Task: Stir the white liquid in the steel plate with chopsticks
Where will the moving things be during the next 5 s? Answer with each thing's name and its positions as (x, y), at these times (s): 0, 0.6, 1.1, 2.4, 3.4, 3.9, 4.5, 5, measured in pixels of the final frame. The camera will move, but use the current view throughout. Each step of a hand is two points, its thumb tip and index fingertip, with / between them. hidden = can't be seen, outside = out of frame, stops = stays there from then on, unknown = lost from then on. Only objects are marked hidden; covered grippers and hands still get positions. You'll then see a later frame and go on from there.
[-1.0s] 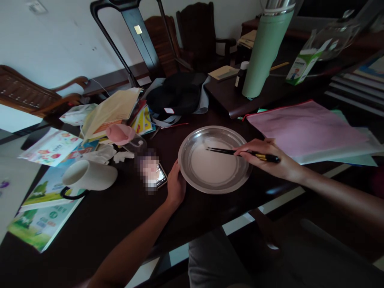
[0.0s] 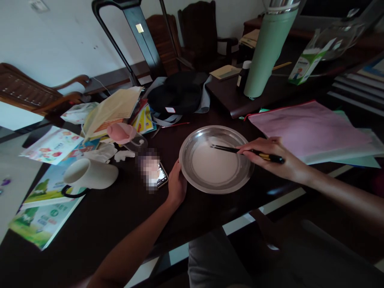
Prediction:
black chopsticks with gold bands: (248, 153) (255, 172) (259, 153) (283, 163) (275, 173) (252, 154) (247, 172) (269, 155)
right hand: (243, 154)/(237, 155) (249, 174)/(241, 173) (253, 154)/(245, 155) (275, 162)/(264, 164) (268, 175)/(257, 174) (247, 155)/(240, 155) (244, 176)/(236, 175) (263, 157)/(253, 154)

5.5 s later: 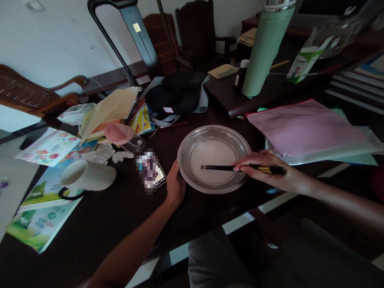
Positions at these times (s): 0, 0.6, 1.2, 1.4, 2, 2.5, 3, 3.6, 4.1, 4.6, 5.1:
black chopsticks with gold bands: (243, 169) (278, 159) (235, 159) (247, 152) (252, 173) (255, 153) (271, 174) (259, 154) (260, 173) (247, 152) (280, 172)
right hand: (240, 170)/(233, 170) (273, 161)/(261, 156) (233, 161)/(227, 162) (243, 153)/(236, 154) (246, 175)/(237, 174) (250, 152)/(243, 153) (263, 175)/(254, 175) (252, 155)/(245, 155) (254, 173)/(245, 174) (243, 152)/(236, 154) (274, 176)/(260, 172)

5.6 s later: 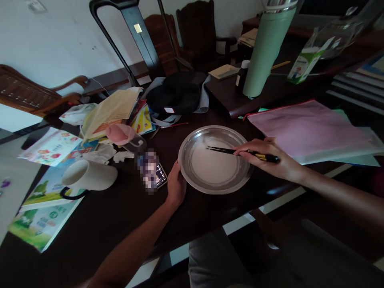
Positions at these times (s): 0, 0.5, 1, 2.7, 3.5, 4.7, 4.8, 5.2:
black chopsticks with gold bands: (244, 154) (279, 172) (240, 157) (254, 172) (281, 167) (243, 169) (237, 165) (275, 158)
right hand: (239, 155)/(233, 156) (273, 172)/(261, 170) (237, 160)/(230, 160) (248, 173)/(240, 173) (268, 166)/(257, 167) (239, 171)/(231, 171) (236, 167)/(228, 167) (266, 156)/(259, 158)

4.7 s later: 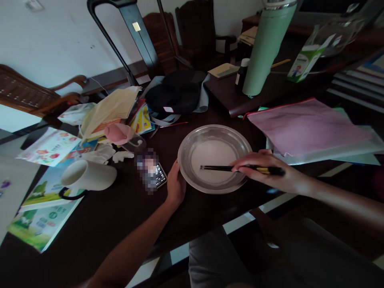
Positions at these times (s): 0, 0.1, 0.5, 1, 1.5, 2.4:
black chopsticks with gold bands: (242, 169) (237, 165) (275, 157) (239, 165) (283, 161) (287, 163)
right hand: (238, 170)/(231, 170) (235, 167)/(228, 166) (266, 155)/(259, 157) (236, 168)/(229, 168) (272, 158)/(263, 163) (274, 162)/(264, 164)

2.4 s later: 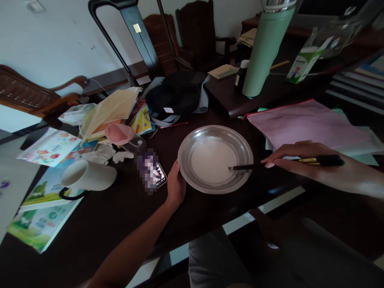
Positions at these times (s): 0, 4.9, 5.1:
black chopsticks with gold bands: (286, 163) (250, 155) (275, 161)
left hand: (179, 162)/(185, 158) (166, 184)/(167, 179) (171, 171)/(175, 166)
right hand: (273, 162)/(263, 164) (246, 156)/(240, 159) (261, 159)/(256, 164)

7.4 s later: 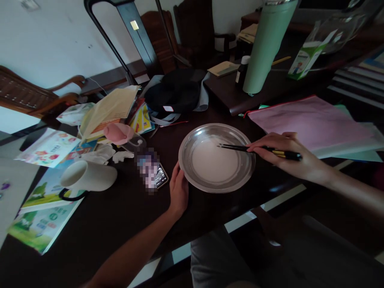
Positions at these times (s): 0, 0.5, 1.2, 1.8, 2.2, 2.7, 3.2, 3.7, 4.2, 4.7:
black chopsticks with gold bands: (260, 151) (250, 172) (283, 158) (251, 150) (289, 162) (241, 157) (288, 164) (241, 157) (281, 166) (246, 153)
right hand: (253, 152)/(247, 153) (245, 174)/(236, 174) (270, 156)/(261, 159) (247, 151)/(239, 151) (274, 160)/(265, 163) (238, 159)/(231, 159) (276, 164)/(265, 164) (238, 160)/(231, 160) (272, 167)/(260, 167) (241, 155)/(234, 154)

